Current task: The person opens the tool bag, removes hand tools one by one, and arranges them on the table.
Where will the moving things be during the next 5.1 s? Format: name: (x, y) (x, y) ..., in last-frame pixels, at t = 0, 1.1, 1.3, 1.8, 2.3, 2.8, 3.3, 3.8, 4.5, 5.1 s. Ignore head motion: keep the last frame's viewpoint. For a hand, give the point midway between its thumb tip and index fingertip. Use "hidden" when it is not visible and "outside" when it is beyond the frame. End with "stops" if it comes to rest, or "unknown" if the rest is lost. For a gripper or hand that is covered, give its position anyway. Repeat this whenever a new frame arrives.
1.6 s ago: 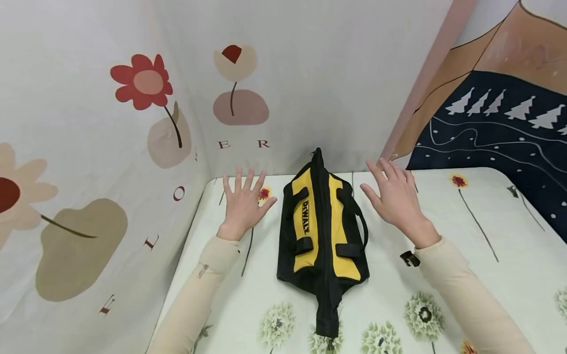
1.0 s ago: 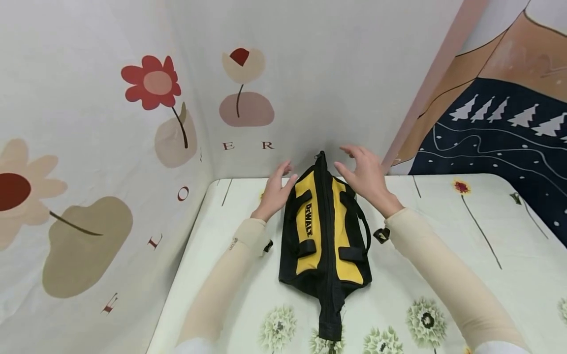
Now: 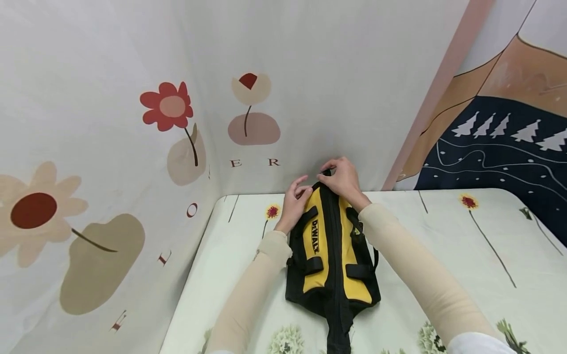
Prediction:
left hand: (301, 182) (301, 183) (301, 182) (302, 182) (303, 182) (301, 181) (301, 180) (300, 179) (313, 184) (312, 215)
right hand: (313, 173) (317, 172) (318, 173) (317, 190) (322, 209) (325, 240) (327, 282) (329, 326) (344, 247) (349, 249)

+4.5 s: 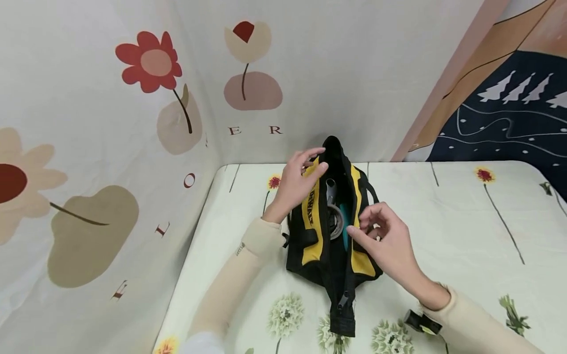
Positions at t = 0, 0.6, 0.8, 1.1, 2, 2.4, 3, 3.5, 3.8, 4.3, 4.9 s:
left hand: (318, 158) (316, 191) (292, 196) (276, 198) (288, 201) stops
right hand: (349, 226) (355, 228) (370, 230) (393, 234) (379, 213) (373, 202) (328, 203) (321, 214) (321, 213) (320, 217) (315, 224)

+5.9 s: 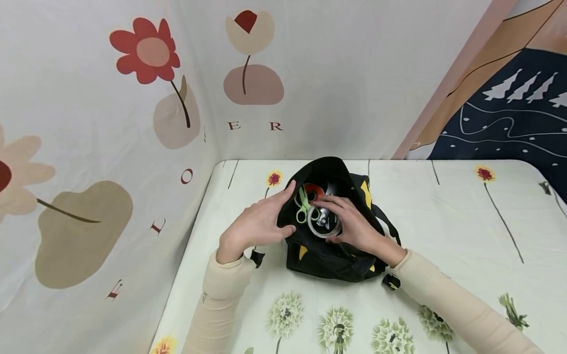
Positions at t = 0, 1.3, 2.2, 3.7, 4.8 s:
white tape roll: (325, 220) (330, 212) (339, 210) (391, 194) (414, 196)
right hand: (312, 222) (319, 211) (326, 212) (381, 192) (406, 193)

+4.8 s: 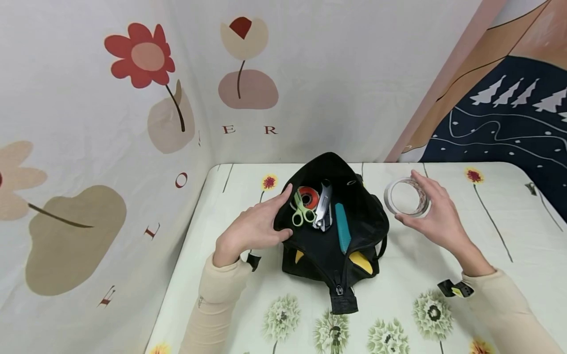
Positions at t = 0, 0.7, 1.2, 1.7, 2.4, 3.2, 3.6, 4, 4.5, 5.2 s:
white tape roll: (407, 198) (400, 206) (398, 210) stops
left hand: (283, 208) (283, 207) (283, 207) (283, 207) (283, 207) (283, 208) (284, 208) (284, 204) (280, 198) (277, 198)
right hand: (399, 195) (392, 202) (387, 207) (386, 209) (388, 211) (397, 189) (398, 180) (388, 176) (362, 180) (336, 187)

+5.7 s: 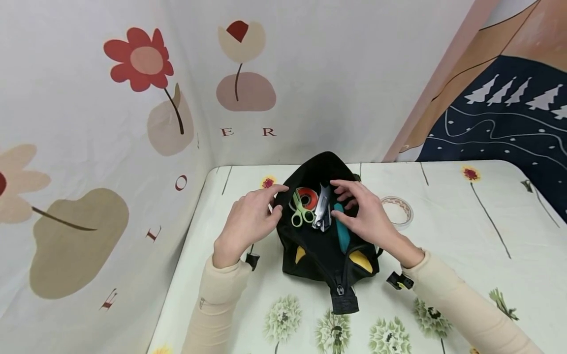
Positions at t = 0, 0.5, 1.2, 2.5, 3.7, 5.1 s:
teal utility knife: (342, 228) (342, 228) (342, 228) (337, 216) (335, 208) (342, 202)
right hand: (324, 199) (319, 202) (322, 210) (325, 210) (323, 205) (334, 187)

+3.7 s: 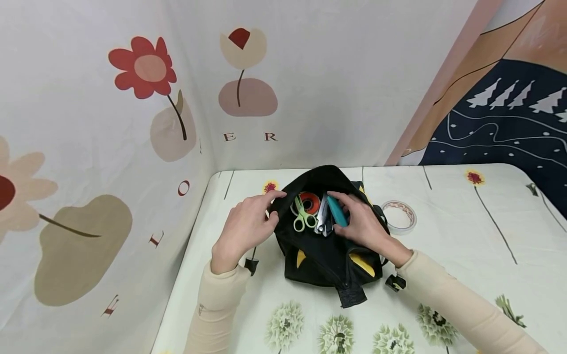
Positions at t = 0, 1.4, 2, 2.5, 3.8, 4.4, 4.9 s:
teal utility knife: (338, 212) (344, 207) (360, 204) (381, 195) (430, 200) (431, 212) (427, 219)
right hand: (325, 209) (336, 192) (355, 189) (378, 180) (427, 182) (424, 194) (418, 201)

